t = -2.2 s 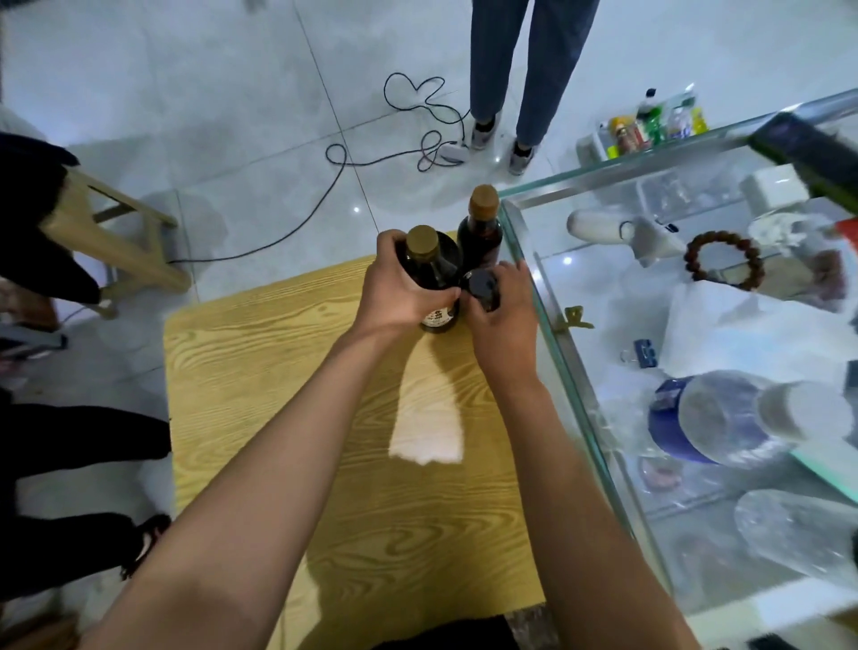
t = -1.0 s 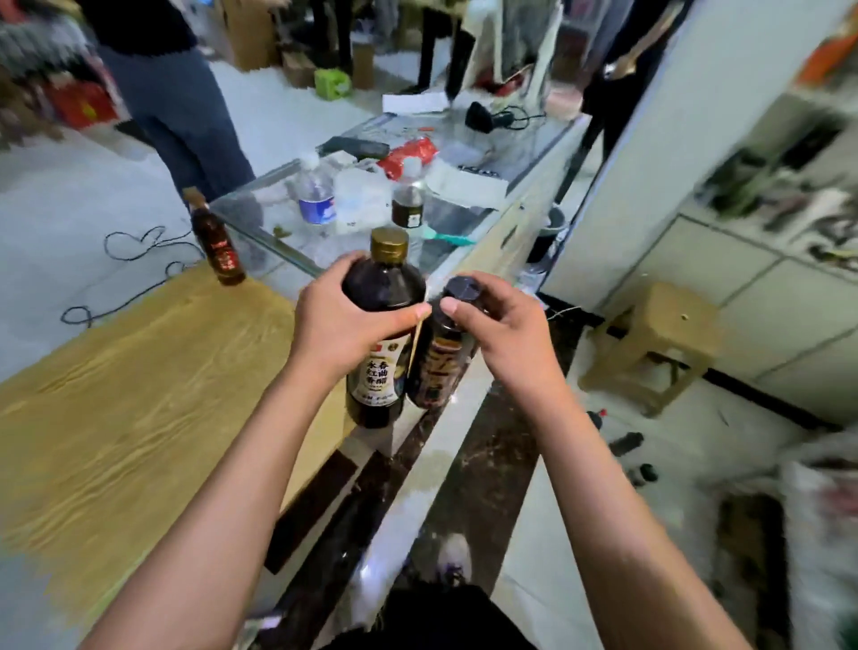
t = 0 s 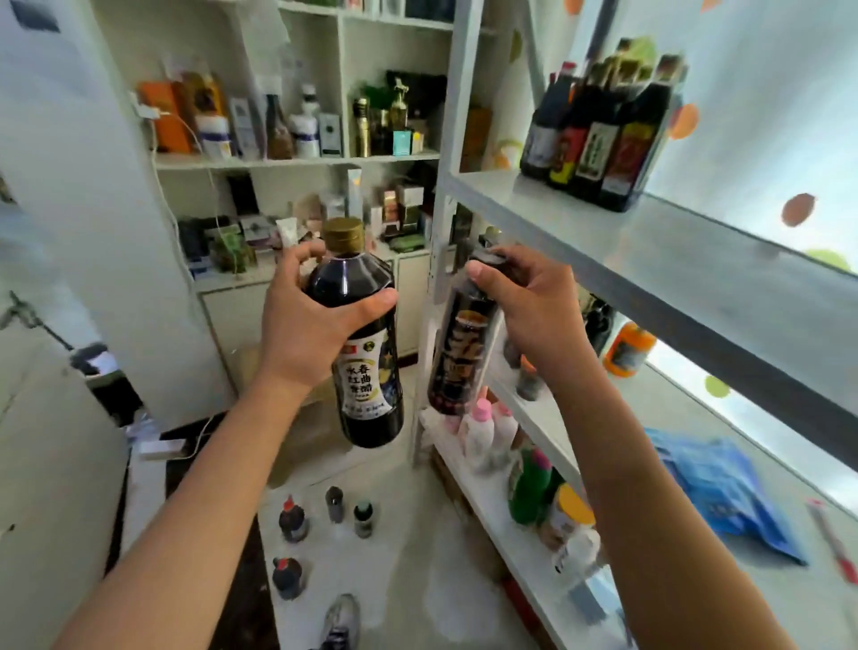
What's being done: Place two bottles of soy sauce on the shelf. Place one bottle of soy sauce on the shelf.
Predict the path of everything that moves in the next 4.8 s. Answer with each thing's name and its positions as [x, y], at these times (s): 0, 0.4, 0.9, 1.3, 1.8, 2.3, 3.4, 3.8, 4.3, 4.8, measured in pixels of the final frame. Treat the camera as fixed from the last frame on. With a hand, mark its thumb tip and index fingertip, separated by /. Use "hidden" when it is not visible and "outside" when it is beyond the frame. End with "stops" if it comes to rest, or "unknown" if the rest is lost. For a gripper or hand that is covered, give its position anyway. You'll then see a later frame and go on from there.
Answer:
large dark bottle with gold cap: [358, 342] [448, 158] [494, 79] [516, 97] [519, 101] [516, 98] [538, 100] [538, 100] hidden hidden
slim dark bottle with black cap: [464, 338] [502, 179] [540, 110] [544, 114] [542, 118] [540, 120] [566, 122] [566, 122] hidden hidden
left hand: [394, 297]/[338, 248] [479, 121]/[442, 101] [522, 37]/[498, 22] [539, 57]/[532, 48] [544, 61]/[540, 49] [525, 92]/[519, 95] [460, 270]/[453, 227] [332, 381]/[310, 323] outside unknown
right hand: [473, 265]/[471, 275] [513, 118]/[514, 135] [552, 57]/[557, 77] [557, 71]/[561, 91] [555, 78]/[564, 91] [550, 76]/[576, 72] [480, 254]/[488, 225] [363, 354]/[359, 309] outside unknown

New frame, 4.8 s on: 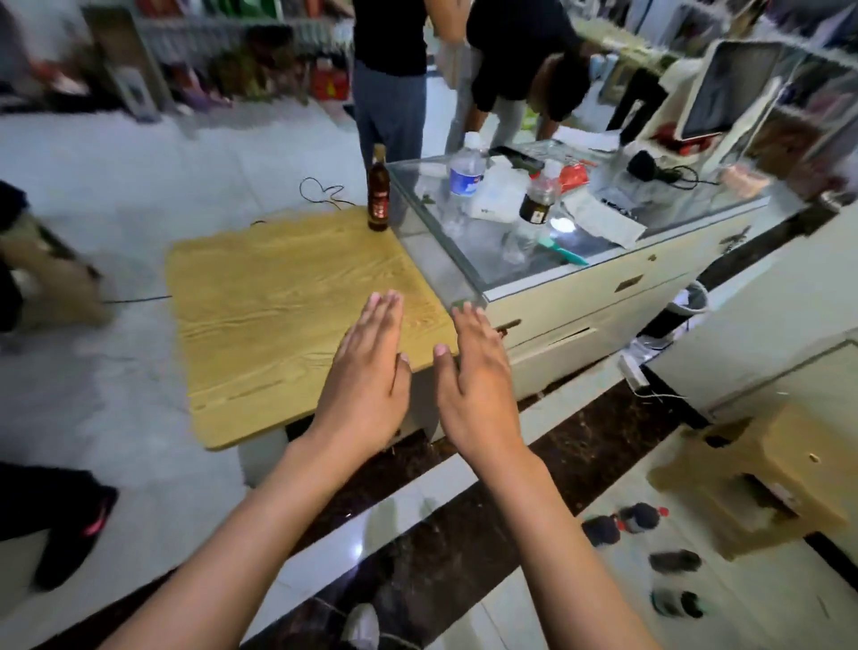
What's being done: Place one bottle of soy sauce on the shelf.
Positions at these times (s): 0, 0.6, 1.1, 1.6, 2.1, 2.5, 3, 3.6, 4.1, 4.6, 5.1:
amber bottle with red label: [378, 192] [378, 192] [375, 169] [374, 207] [378, 225] [400, 270] [508, 289] [842, 480] outside outside hidden
left hand: [403, 349]/[394, 289] [348, 246]/[337, 203] [362, 181]/[346, 152] [358, 161]/[339, 132] [355, 179]/[338, 151] [359, 208]/[349, 181] [456, 257]/[467, 227] [802, 464]/[848, 415] outside outside outside
right hand: [440, 341]/[457, 303] [375, 226]/[383, 205] [369, 150]/[374, 150] [377, 159]/[375, 152] [371, 195]/[375, 190] [384, 221]/[392, 216] [516, 207]/[527, 207] outside outside outside unknown

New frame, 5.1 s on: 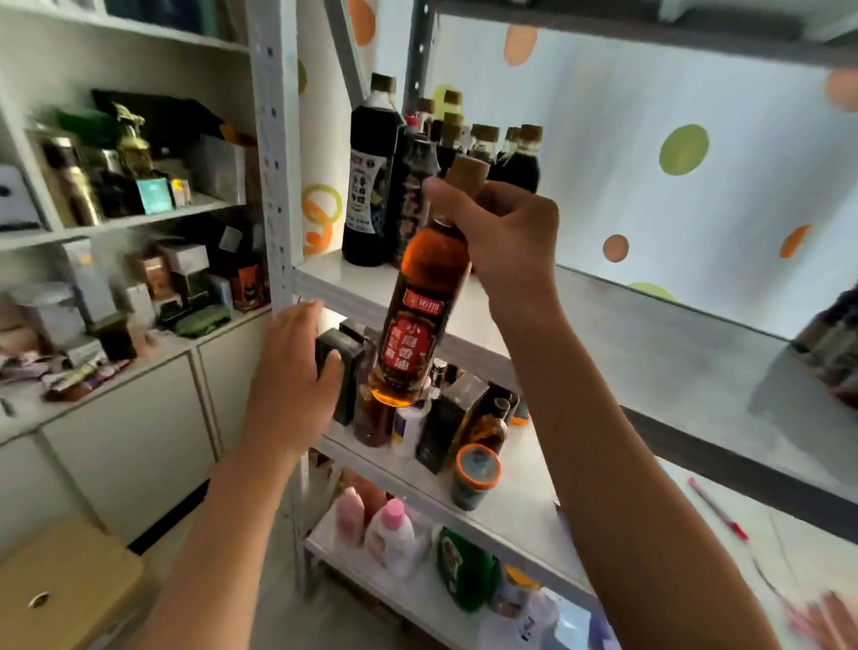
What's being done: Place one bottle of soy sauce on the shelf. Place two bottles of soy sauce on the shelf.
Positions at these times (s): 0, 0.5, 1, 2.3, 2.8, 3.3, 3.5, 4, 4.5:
amber bottle with red label: [422, 292] [457, 207] [446, 208] hidden hidden hidden hidden hidden hidden
left hand: [334, 345]/[318, 295] [384, 297]/[366, 243] [411, 298]/[402, 248] [117, 618]/[57, 577] outside outside outside outside outside
right hand: [425, 188]/[442, 209] [464, 114]/[480, 147] [453, 126]/[467, 146] [174, 553]/[143, 509] outside outside outside outside outside

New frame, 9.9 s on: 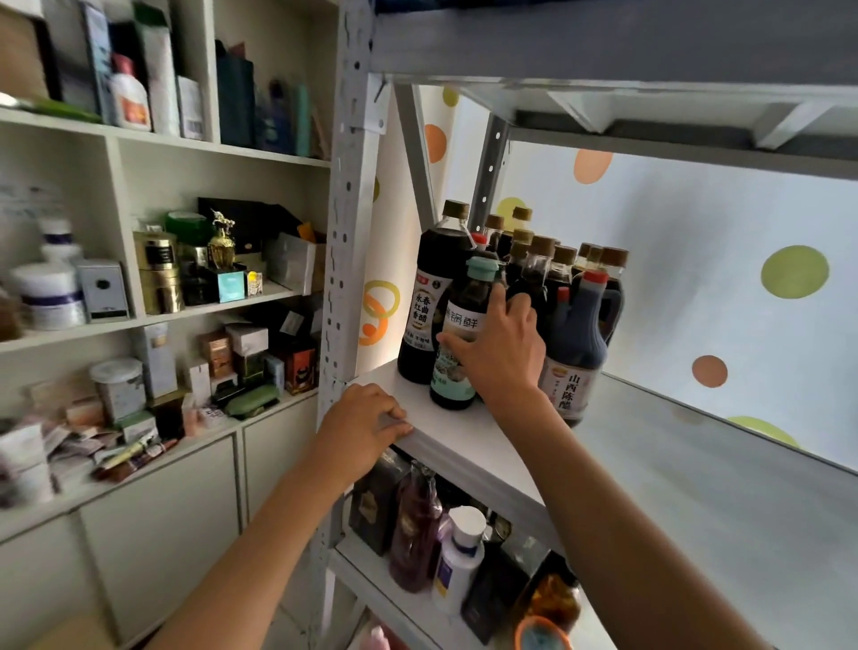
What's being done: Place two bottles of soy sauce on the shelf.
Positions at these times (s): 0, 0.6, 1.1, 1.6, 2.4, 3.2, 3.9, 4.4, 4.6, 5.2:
left hand: [412, 421]/[408, 415] [418, 405]/[418, 367] [325, 509]/[318, 451] outside outside outside outside outside outside outside
right hand: [445, 331]/[501, 282] [464, 369]/[506, 313] [349, 460]/[351, 415] outside outside outside outside outside outside outside

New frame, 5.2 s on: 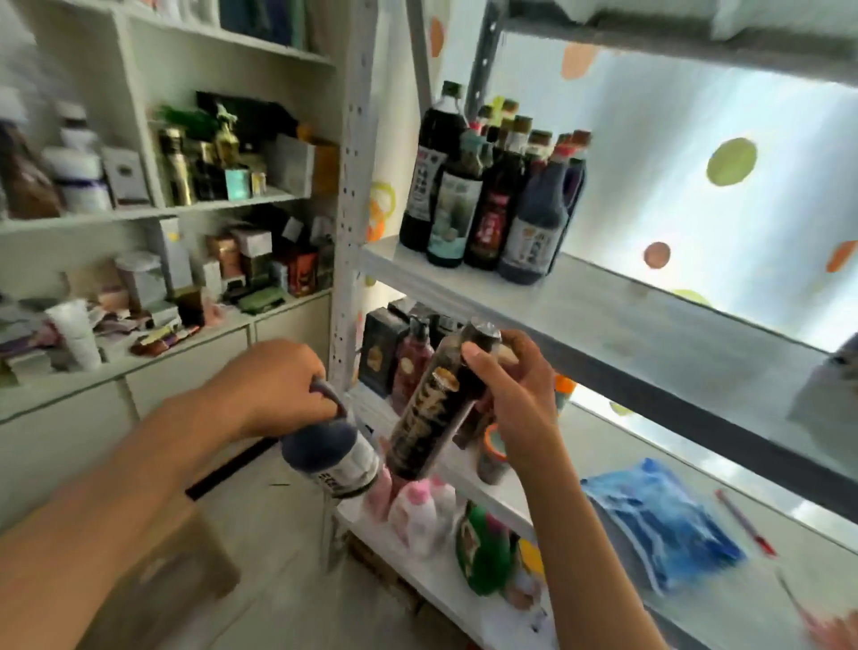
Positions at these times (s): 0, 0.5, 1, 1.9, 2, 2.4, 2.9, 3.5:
dark jug with red cap and handle: [330, 449] [461, 362] [427, 241] [444, 229] [454, 232] [516, 236] [537, 237] [535, 227]
slim dark bottle with black cap: [438, 402] [635, 297] [554, 198] [517, 189] [548, 178] stops
left hand: [339, 407]/[302, 413] [457, 302]/[452, 307] [439, 178]/[425, 181] [460, 176]/[450, 170] [472, 177]/[462, 170] [558, 170]/[545, 165] [541, 162]/[554, 129] [524, 240]/[527, 208]
right hand: [459, 349]/[473, 342] [607, 246]/[606, 238] [530, 147]/[539, 143] [519, 169]/[530, 165] [498, 192]/[503, 191] [492, 273]/[520, 233] [510, 266]/[546, 245] [502, 267]/[543, 251]

